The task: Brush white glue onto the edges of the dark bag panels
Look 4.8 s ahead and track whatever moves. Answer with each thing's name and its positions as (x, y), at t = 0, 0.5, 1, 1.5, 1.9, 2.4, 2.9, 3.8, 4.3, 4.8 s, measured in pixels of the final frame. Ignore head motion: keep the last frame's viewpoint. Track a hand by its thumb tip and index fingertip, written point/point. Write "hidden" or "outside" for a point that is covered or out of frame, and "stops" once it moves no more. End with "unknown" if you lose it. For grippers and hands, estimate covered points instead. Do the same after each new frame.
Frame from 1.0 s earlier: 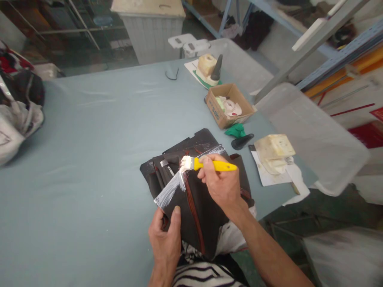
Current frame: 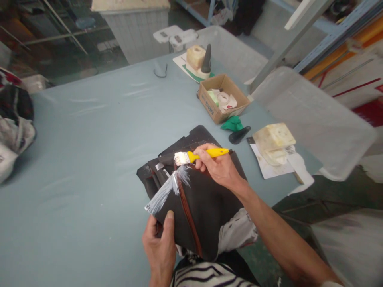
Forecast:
yellow-handled glue brush: (201, 155) (230, 164) (199, 163) (208, 150) (206, 143) (211, 140) (202, 139) (244, 127) (241, 134) (246, 136)
right hand: (199, 151)/(196, 158) (218, 158)/(215, 165) (193, 164)/(194, 170) (201, 149)/(201, 154) (196, 145)/(201, 149) (202, 139)/(207, 145) (194, 136)/(197, 143) (235, 114)/(232, 128) (235, 120)/(235, 131) (240, 124)/(237, 134)

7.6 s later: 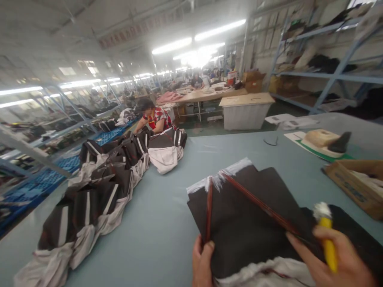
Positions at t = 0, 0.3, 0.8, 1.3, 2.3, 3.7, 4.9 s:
yellow-handled glue brush: (327, 238) (203, 182) (203, 193) (225, 212) (228, 214) (207, 242) (197, 238)
dark bag with light lining and brown trim: (251, 239) (174, 197) (174, 205) (191, 215) (196, 218) (196, 216) (192, 215)
left hand: (211, 240)/(209, 231) (155, 192)/(156, 191) (157, 192)/(160, 194) (166, 207)/(165, 206) (196, 274)/(197, 278) outside outside/(170, 282)
right hand: (265, 225)/(279, 217) (190, 186)/(200, 184) (188, 196)/(199, 195) (209, 212)/(218, 213) (212, 213)/(221, 214) (204, 263)/(202, 262) (191, 249)/(190, 253)

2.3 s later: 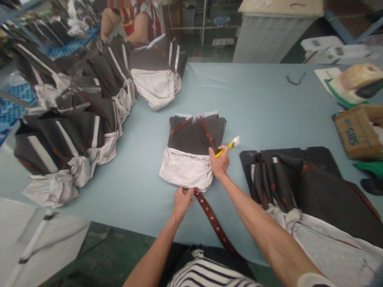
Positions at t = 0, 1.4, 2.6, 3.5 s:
yellow-handled glue brush: (226, 148) (203, 169) (195, 167) (192, 182)
left hand: (192, 189)/(191, 190) (183, 203)/(184, 203) (165, 199)/(169, 194) (175, 174)/(178, 174)
right hand: (211, 147)/(218, 149) (199, 183)/(197, 182) (190, 174)/(188, 177) (187, 189)/(185, 193)

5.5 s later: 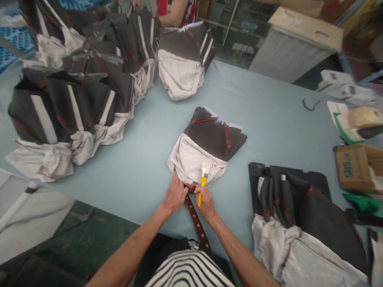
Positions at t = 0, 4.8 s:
yellow-handled glue brush: (203, 184) (220, 178)
left hand: (189, 185)/(187, 175) (166, 185)/(171, 190)
right hand: (198, 192)/(194, 194) (208, 181)/(209, 184)

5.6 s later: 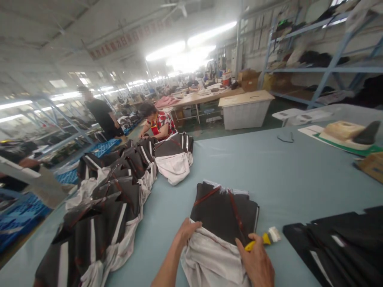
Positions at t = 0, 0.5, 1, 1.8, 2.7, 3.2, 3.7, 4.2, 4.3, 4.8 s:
yellow-handled glue brush: (262, 241) (246, 239) (195, 176) (189, 158) outside outside hidden hidden hidden outside
dark bag with light lining and brown trim: (221, 235) (209, 236) (164, 182) (168, 165) (361, 176) stops
dark bag with light lining and brown trim: (350, 259) (350, 259) (350, 259) (350, 259) (350, 259) (350, 259) outside hidden hidden hidden
right hand: (240, 238)/(249, 237) (229, 245)/(235, 244) (183, 181)/(188, 181) (179, 162)/(185, 160) outside unknown

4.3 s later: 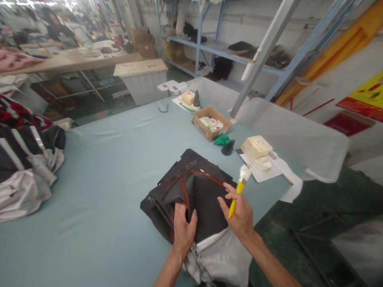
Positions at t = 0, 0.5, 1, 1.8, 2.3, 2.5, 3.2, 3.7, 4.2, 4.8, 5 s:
yellow-handled glue brush: (238, 192) (224, 188) (222, 191) (226, 190) (226, 191) (225, 190) (225, 185) (223, 199) (231, 205) (236, 201) (244, 201)
dark bag with light lining and brown trim: (203, 227) (201, 221) (198, 221) (201, 222) (201, 221) (199, 219) (201, 223) (203, 221) (198, 222) stops
left hand: (193, 210)/(191, 203) (187, 197)/(189, 200) (197, 205)/(193, 203) (181, 189)/(181, 194) (174, 184)/(170, 192) (174, 187)/(169, 193) (176, 196)/(166, 203) (186, 192)/(184, 186) (217, 204)/(212, 188) stops
right hand: (220, 199)/(225, 200) (214, 197)/(217, 199) (213, 199)/(214, 201) (215, 199)/(218, 199) (215, 198)/(218, 199) (214, 198)/(216, 199) (215, 194)/(217, 193) (213, 207)/(215, 208) (227, 214)/(225, 216) (230, 214)/(227, 208) (243, 211)/(236, 201)

